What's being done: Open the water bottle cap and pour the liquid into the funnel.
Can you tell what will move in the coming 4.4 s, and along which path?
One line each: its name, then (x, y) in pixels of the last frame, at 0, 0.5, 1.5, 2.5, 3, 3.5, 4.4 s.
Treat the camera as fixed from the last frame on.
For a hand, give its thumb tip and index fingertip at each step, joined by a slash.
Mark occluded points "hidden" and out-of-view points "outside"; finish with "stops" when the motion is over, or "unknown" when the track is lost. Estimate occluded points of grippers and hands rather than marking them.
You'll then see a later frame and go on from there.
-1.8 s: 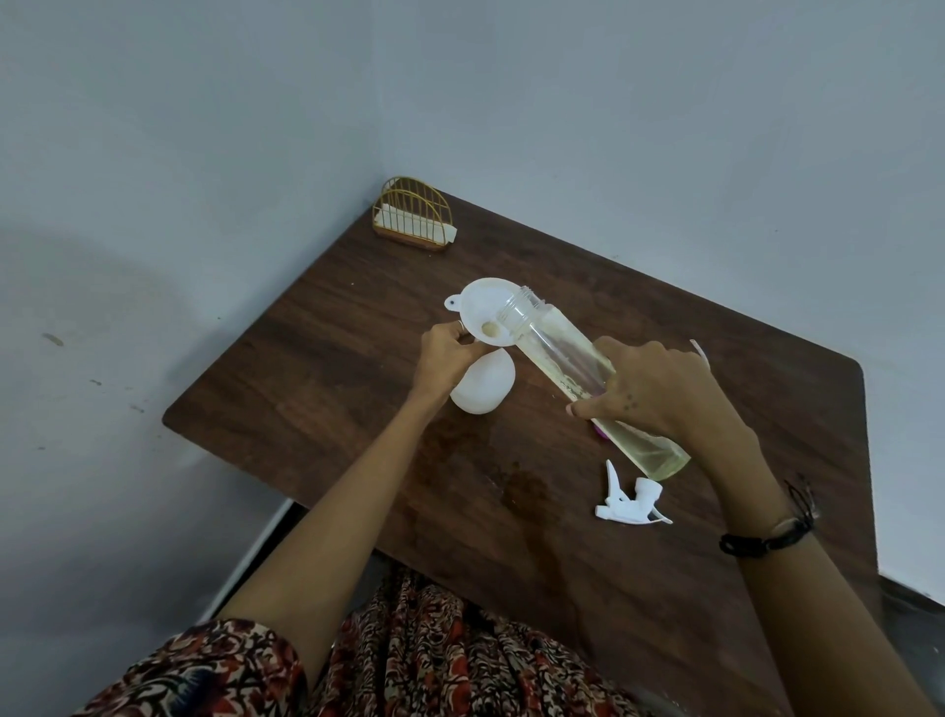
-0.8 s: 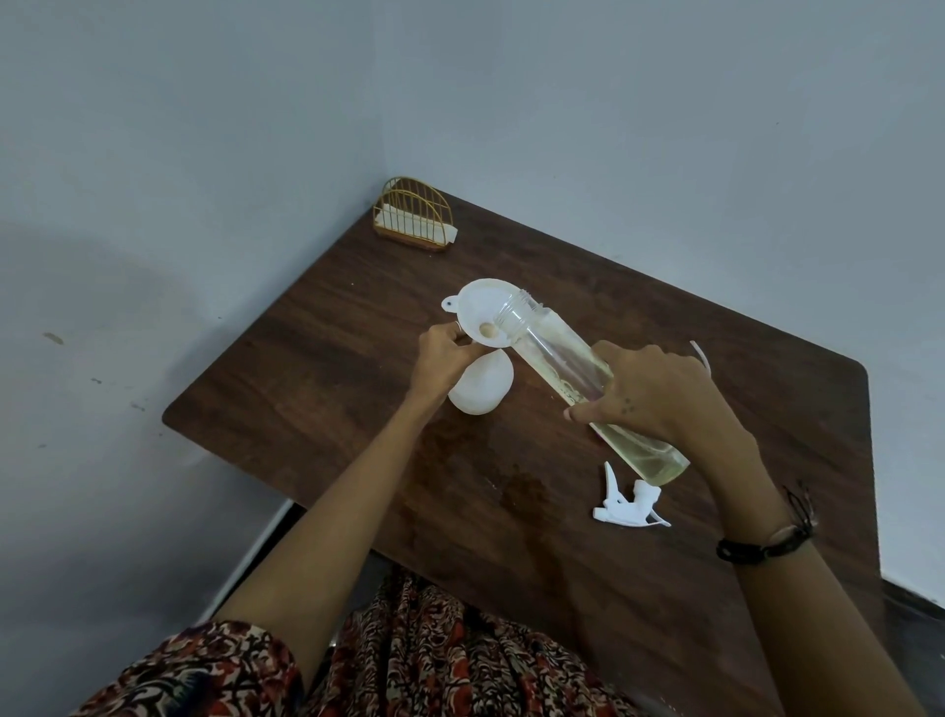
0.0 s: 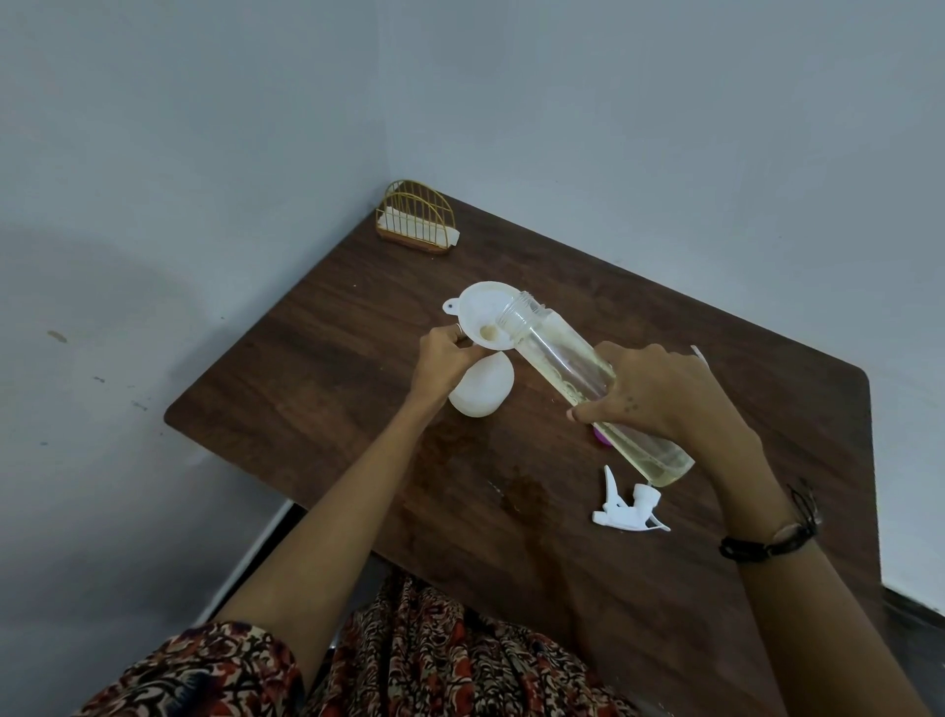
clear water bottle: (596, 390) (598, 391) (599, 392) (584, 373) (583, 385) (590, 398) (597, 401)
right hand: (561, 398)/(588, 353) (563, 399)/(589, 358) (564, 398)/(592, 362) (548, 399)/(580, 329) (552, 408)/(578, 363) stops

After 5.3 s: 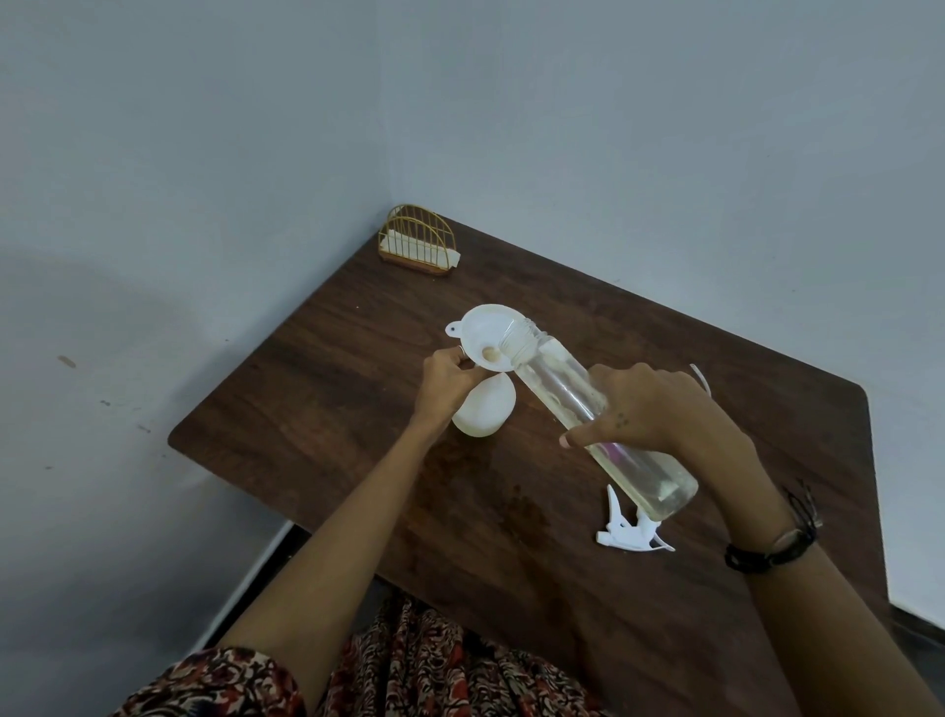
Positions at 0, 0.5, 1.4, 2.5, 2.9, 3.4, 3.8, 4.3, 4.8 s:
clear water bottle: (600, 420) (601, 419) (585, 407) (605, 425) (606, 423) (604, 422) (587, 421) (583, 386) (566, 391)
right hand: (554, 425)/(582, 385) (554, 425)/(582, 387) (553, 431)/(575, 384) (561, 442)/(588, 405) (563, 440)/(593, 404) (562, 434)/(590, 398) (555, 441)/(580, 404) (547, 408)/(578, 359) (528, 410)/(567, 367)

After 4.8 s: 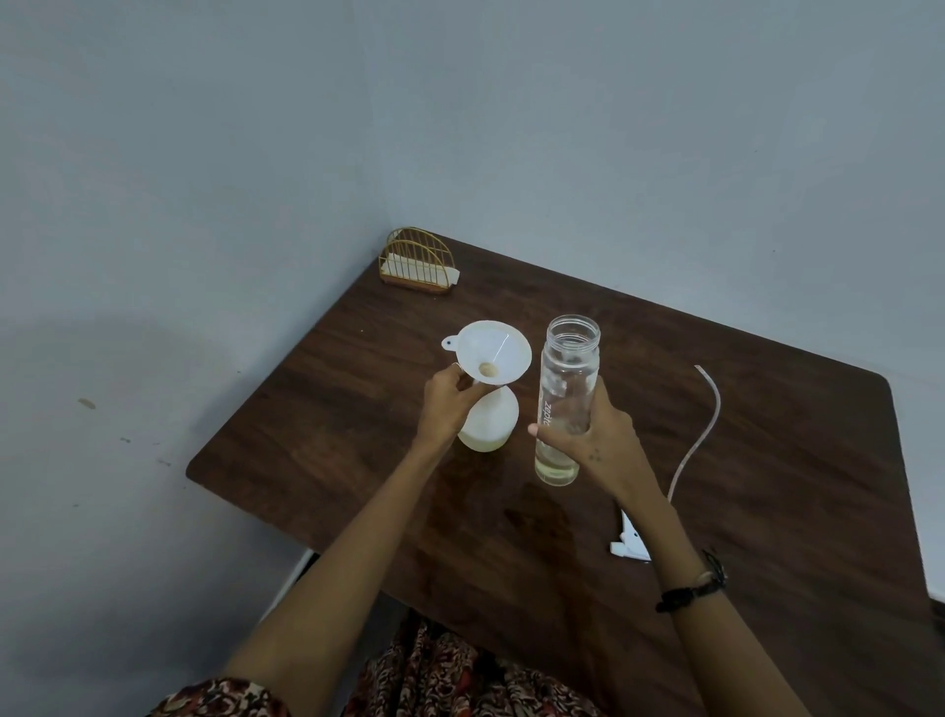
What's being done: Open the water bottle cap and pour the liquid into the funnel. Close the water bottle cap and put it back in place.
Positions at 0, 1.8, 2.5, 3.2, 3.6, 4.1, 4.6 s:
clear water bottle: (564, 402) (558, 459) (559, 459) (555, 461) (556, 464) stops
purple bottle cap: hidden (625, 448) (626, 426) (575, 421) (575, 429) (574, 424) (575, 433)
left hand: (495, 380)/(485, 366) (588, 486)/(567, 439) (580, 486)/(561, 436) (574, 481)/(554, 437) (577, 481)/(554, 436) stops
right hand: (527, 423)/(565, 378) (602, 479)/(599, 451) (611, 415)/(626, 391) (554, 443)/(584, 413) (564, 449)/(564, 389) (547, 436)/(572, 373) (564, 449)/(536, 395)

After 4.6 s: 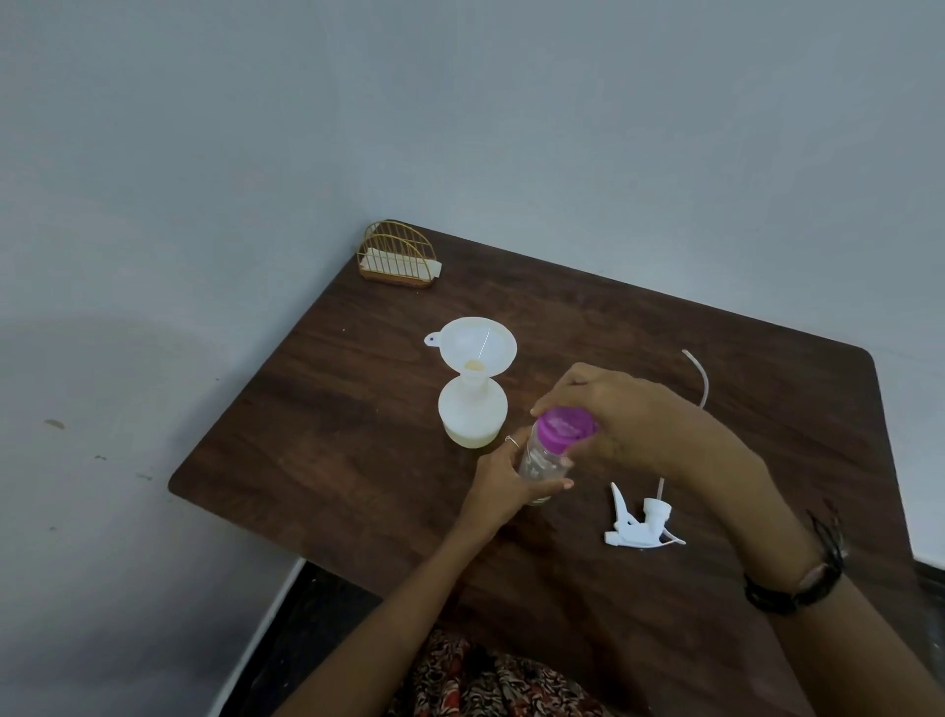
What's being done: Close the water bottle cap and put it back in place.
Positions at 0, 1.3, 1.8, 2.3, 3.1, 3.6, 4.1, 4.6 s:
clear water bottle: (543, 463) (544, 465) (545, 461) (546, 461) (541, 457) (551, 460) (623, 310) (551, 170)
purple bottle cap: (564, 429) (555, 437) (561, 429) (561, 428) (552, 419) (566, 423) (639, 217) (572, 79)
left hand: (571, 481)/(545, 433) (569, 484)/(550, 433) (567, 483)/(549, 436) (572, 483)/(549, 438) (564, 487)/(541, 440) (545, 492)/(538, 442) (628, 333)/(605, 317) (546, 195)/(529, 168)
right hand: (554, 446)/(524, 392) (566, 451)/(520, 410) (563, 450)/(532, 404) (556, 449)/(528, 399) (532, 447)/(556, 383) (532, 489)/(555, 443) (612, 335)/(618, 291) (549, 191)/(554, 160)

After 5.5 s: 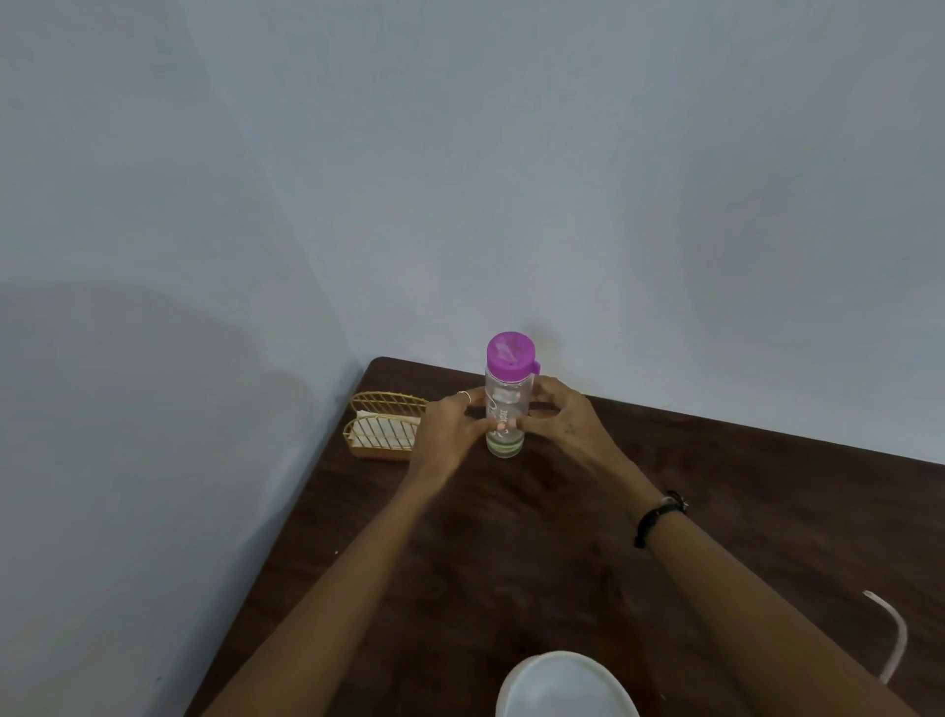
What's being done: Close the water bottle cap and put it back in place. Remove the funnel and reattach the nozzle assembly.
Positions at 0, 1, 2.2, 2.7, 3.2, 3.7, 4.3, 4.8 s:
white plastic funnel: (565, 690) (565, 690) (543, 690) outside (558, 709) outside (624, 599) (595, 476)
left hand: (506, 420)/(493, 390) (504, 708)/(511, 699) outside outside outside outside (589, 634)/(578, 580) (567, 518)/(577, 463)
right hand: (507, 418)/(515, 379) (578, 647)/(561, 643) outside/(563, 668) outside/(597, 711) outside/(580, 671) outside/(614, 694) (670, 607)/(653, 575) (603, 519)/(626, 439)

